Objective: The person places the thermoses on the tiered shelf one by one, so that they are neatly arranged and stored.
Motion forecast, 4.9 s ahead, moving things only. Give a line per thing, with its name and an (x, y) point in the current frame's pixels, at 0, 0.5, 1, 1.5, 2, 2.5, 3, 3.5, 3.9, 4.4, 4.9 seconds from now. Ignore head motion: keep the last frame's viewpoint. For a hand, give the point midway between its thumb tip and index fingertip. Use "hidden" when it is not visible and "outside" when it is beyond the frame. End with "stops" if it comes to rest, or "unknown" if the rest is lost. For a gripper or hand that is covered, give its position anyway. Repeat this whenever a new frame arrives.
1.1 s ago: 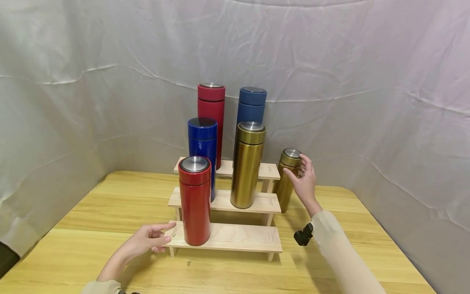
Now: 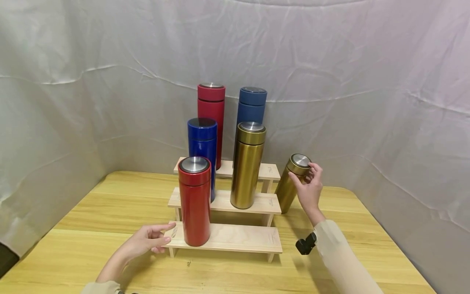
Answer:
gold thermos with silver top: (292, 184) (293, 186) (295, 189) (299, 190) (305, 191) (309, 195) (303, 201) (283, 204) (270, 205) (255, 204) (248, 205)
right hand: (301, 168) (304, 169) (308, 171) (313, 169) (321, 168) (326, 169) (322, 173) (303, 178) (288, 181) (270, 182) (260, 183)

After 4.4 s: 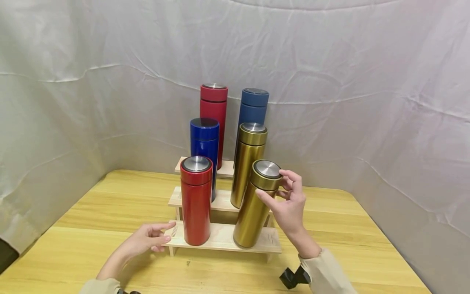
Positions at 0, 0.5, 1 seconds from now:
gold thermos with silver top: (256, 204) (249, 204) (246, 204)
right hand: (270, 182) (260, 183) (256, 181)

